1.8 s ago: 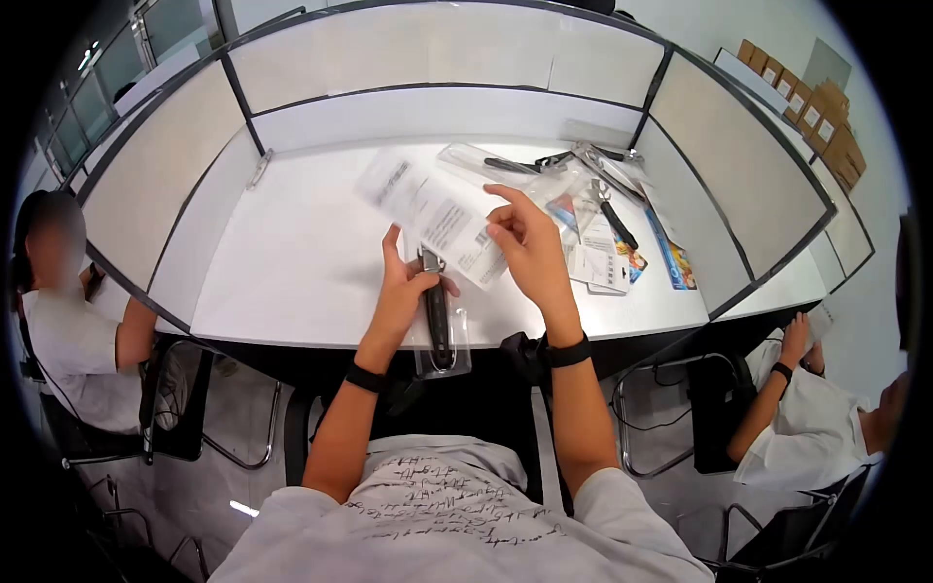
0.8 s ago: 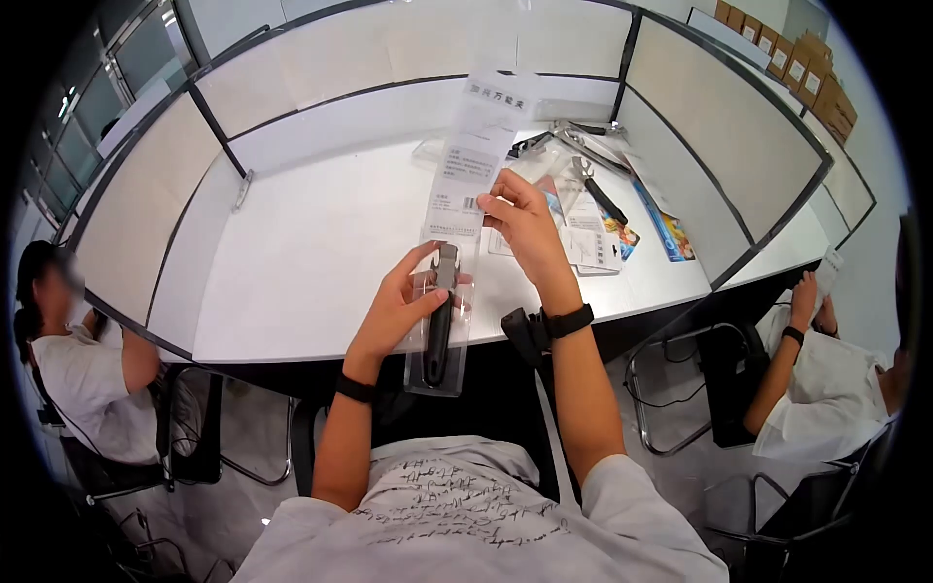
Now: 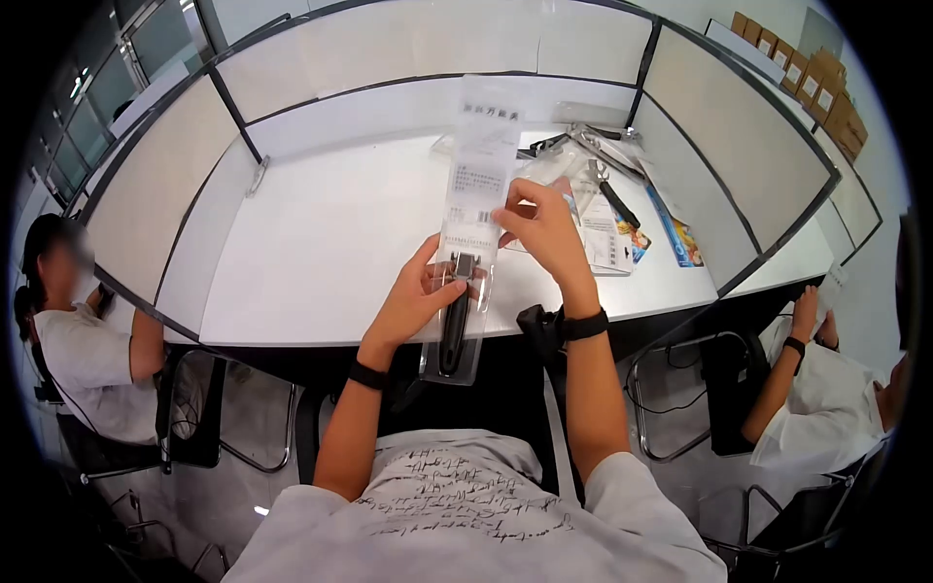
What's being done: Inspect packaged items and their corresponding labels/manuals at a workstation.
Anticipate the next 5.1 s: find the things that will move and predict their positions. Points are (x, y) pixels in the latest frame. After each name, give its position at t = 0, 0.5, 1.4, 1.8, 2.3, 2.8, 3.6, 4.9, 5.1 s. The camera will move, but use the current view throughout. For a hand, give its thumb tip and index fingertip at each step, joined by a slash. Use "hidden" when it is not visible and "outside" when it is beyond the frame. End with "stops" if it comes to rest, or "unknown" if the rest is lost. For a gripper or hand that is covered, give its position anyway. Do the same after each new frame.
printed backing card: (480, 175) (471, 209) (561, 202) (521, 219) (489, 229) (484, 239) (853, 349) hidden hidden
black-handled gripper in clear blister: (455, 313) (458, 319) (488, 259) (484, 258) (483, 238) (484, 239) (853, 349) hidden hidden
printed backing card: (672, 224) (672, 224) (672, 224) (672, 224) (672, 224) (672, 224) (672, 224) (651, 190) (656, 205)
left hand: (465, 280)/(464, 234) (468, 284)/(469, 240) (451, 279)/(470, 240) (451, 281)/(464, 231) (442, 287)/(457, 226) (436, 276)/(450, 234) (439, 266)/(461, 252) (441, 271)/(462, 259) (441, 273)/(463, 262)
right hand: (497, 214)/(495, 202) (493, 204)/(492, 206) (598, 178)/(626, 161) (560, 189)/(565, 165) (531, 200)/(538, 167) (539, 190)/(533, 175) (832, 373)/(819, 362) (658, 196)/(662, 195) (663, 191)/(664, 192)

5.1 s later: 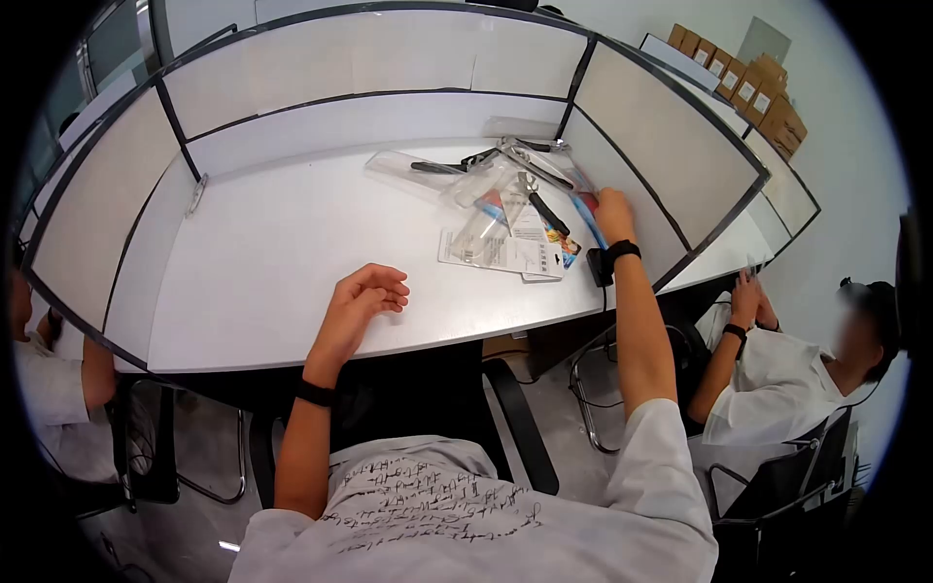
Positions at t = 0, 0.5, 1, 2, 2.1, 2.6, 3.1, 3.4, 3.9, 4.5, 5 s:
printed backing card: (588, 213) (545, 174) (562, 151) (512, 161) (519, 173) (548, 171) (447, 185) (394, 210) (368, 220) (383, 209) (412, 176)
black-handled metal gripper: (544, 207) (544, 207) (479, 225) (360, 262) (368, 265) (386, 271) (372, 259) (365, 258) (348, 248) (352, 232) (357, 244)
clear plastic blister shell: (483, 224) (483, 224) (483, 224) hidden hidden hidden (375, 198) (361, 220) (347, 234) (353, 224) (360, 243)
left hand: (384, 288)/(405, 277) (385, 290)/(404, 277) (386, 287)/(405, 277) (363, 254)/(367, 231) (368, 252)/(375, 232) (380, 237)/(400, 240) (342, 220)/(358, 222) (325, 227)/(343, 218) (324, 224)/(306, 223) (340, 218)/(344, 207) (345, 219)/(348, 213)
right hand: (594, 200)/(595, 200) (561, 197)/(561, 197) (549, 191)/(563, 199) (489, 234)/(495, 214) (492, 235)/(502, 221) (516, 232)/(527, 207) (436, 253)/(427, 214) (389, 275)/(379, 243) (367, 287)/(369, 266) (383, 247)/(387, 249) (420, 214)/(416, 195)

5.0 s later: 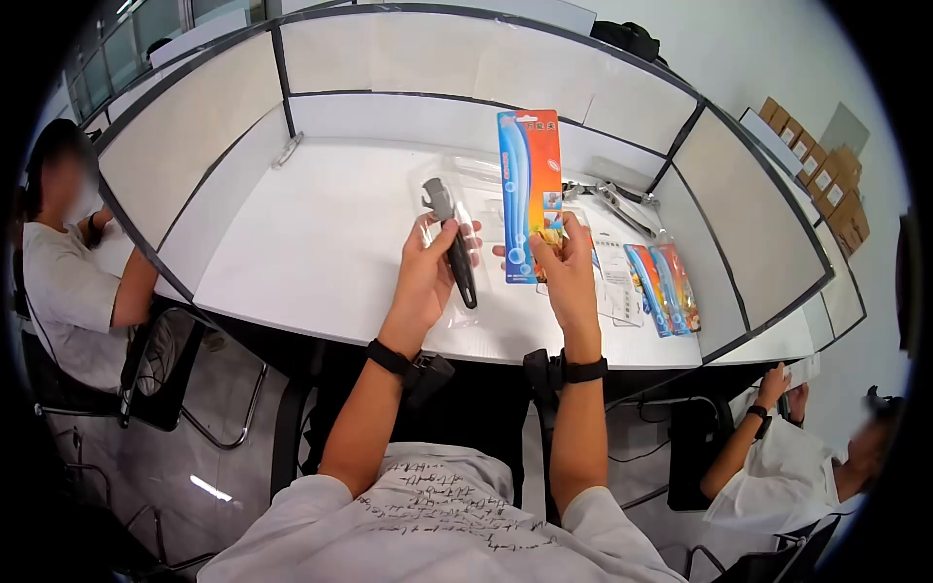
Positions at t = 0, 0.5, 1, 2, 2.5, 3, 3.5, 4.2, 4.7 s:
printed backing card: (531, 195) (598, 197) (637, 194) (630, 198) (620, 204) (618, 196) (628, 196) (605, 228) (596, 239)
black-handled metal gripper: (453, 243) (488, 273) (518, 309) (515, 311) (514, 315) (512, 314) (513, 315) (513, 323) (536, 290)
clear plastic blister shell: (450, 243) (489, 274) (517, 312) (514, 314) (513, 318) (510, 316) (511, 317) (512, 326) (534, 291)
left hand: (455, 218)/(456, 212) (499, 252)/(492, 238) (536, 293)/(539, 265) (534, 297)/(537, 269) (532, 305)/(534, 274) (531, 302)/(537, 274) (533, 304)/(538, 277) (538, 307)/(546, 286) (508, 290)/(530, 258)
right hand: (530, 234)/(529, 215) (592, 217)/(590, 196) (610, 217)/(606, 199) (601, 231)/(594, 221) (596, 238)/(590, 226) (592, 233)/(586, 226) (596, 232)/(590, 232) (609, 225)/(595, 224) (604, 238)/(603, 236)

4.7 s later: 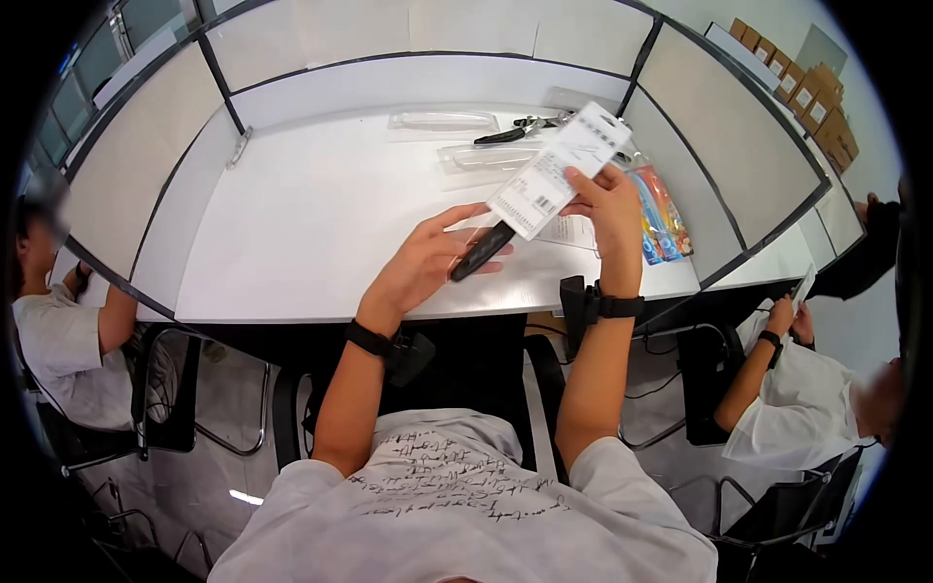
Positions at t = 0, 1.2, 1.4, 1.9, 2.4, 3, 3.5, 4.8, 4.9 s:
printed backing card: (560, 171) (497, 203) (496, 204) (496, 204) (519, 205) (802, 295) hidden hidden hidden
black-handled metal gripper: (499, 236) (493, 208) (492, 209) (493, 207) (516, 206) (802, 295) hidden hidden hidden
clear plastic blister shell: (499, 238) (493, 208) (492, 209) (493, 207) (516, 206) (802, 295) hidden hidden hidden
black-handled gripper in clear blister: hidden hidden hidden hidden hidden (626, 203) (626, 203) (652, 190) (661, 187)
left hand: (466, 241)/(487, 202) (427, 244)/(454, 192) (427, 242)/(454, 193) (417, 214)/(439, 182) (452, 204)/(462, 180) (481, 244)/(494, 242) (485, 245)/(498, 245) (494, 251)/(506, 247) (509, 248)/(521, 243)
right hand: (567, 168)/(568, 166) (562, 158)/(562, 157) (563, 161)/(561, 162) (568, 171)/(569, 162) (575, 192)/(562, 199) (787, 312)/(790, 330) (708, 280)/(706, 285) (643, 218)/(665, 201) (653, 213)/(677, 200)

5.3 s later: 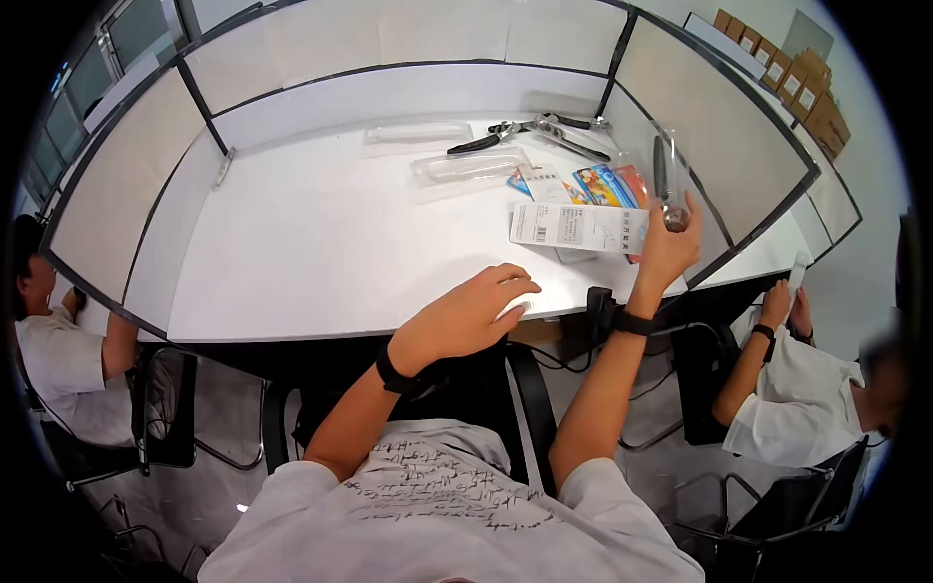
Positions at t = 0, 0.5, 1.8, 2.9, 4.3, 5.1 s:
black-handled gripper in clear blister: (668, 181) (591, 134) (423, 191) (414, 221) (473, 261) (383, 216)
printed backing card: (577, 227) (577, 227) (577, 227) (546, 241) (502, 233) (568, 197)
left hand: (514, 304)/(529, 287) (491, 222)/(495, 204) (436, 190)/(434, 197) (407, 199)/(422, 214) (482, 253)/(496, 245) (396, 205)/(395, 201)
right hand: (652, 201)/(680, 190) (580, 196)/(576, 162) (454, 221)/(445, 209) (560, 271)/(582, 230) (521, 219)/(516, 175) (593, 186)/(593, 177)

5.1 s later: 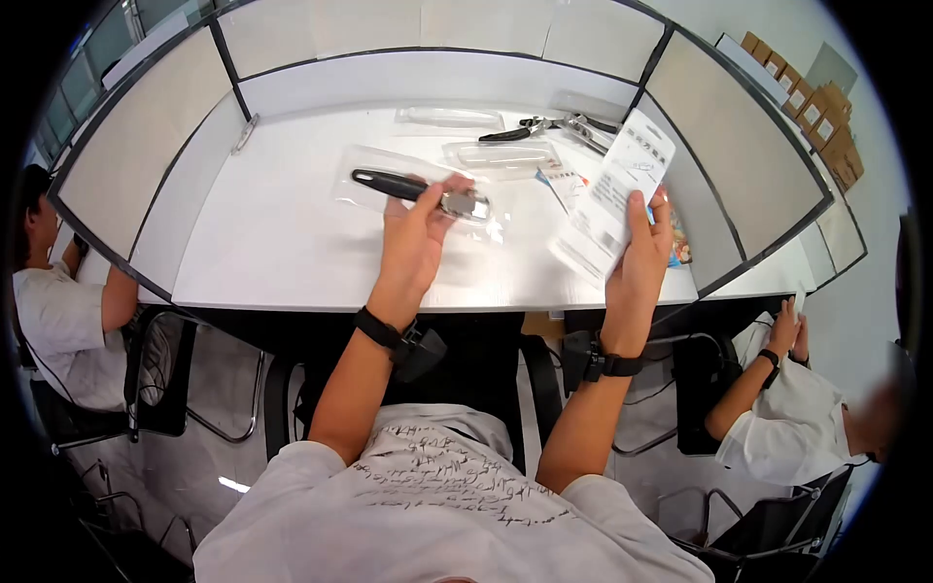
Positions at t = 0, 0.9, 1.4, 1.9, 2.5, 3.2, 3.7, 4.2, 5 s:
black-handled gripper in clear blister: (421, 194) (396, 186) (385, 188) (373, 186) (363, 186) (383, 184) (416, 184) (451, 193) (785, 301)
printed backing card: (614, 195) (588, 186) (576, 186) (569, 187) (567, 184) (503, 177) (420, 185) (450, 193) (786, 302)
left hand: (436, 184)/(435, 180) (418, 174)/(409, 169) (405, 175)/(394, 174) (394, 170)/(378, 164) (387, 171)/(366, 158) (416, 175)/(385, 160) (427, 181)/(427, 160) (431, 181)/(442, 164) (528, 306)/(542, 286)
right hand: (630, 190)/(629, 181) (579, 189)/(569, 190) (566, 189)/(554, 192) (563, 188)/(553, 183) (563, 187)/(555, 185) (554, 177)/(554, 167) (490, 196)/(480, 211) (519, 191)/(491, 179) (759, 326)/(761, 329)

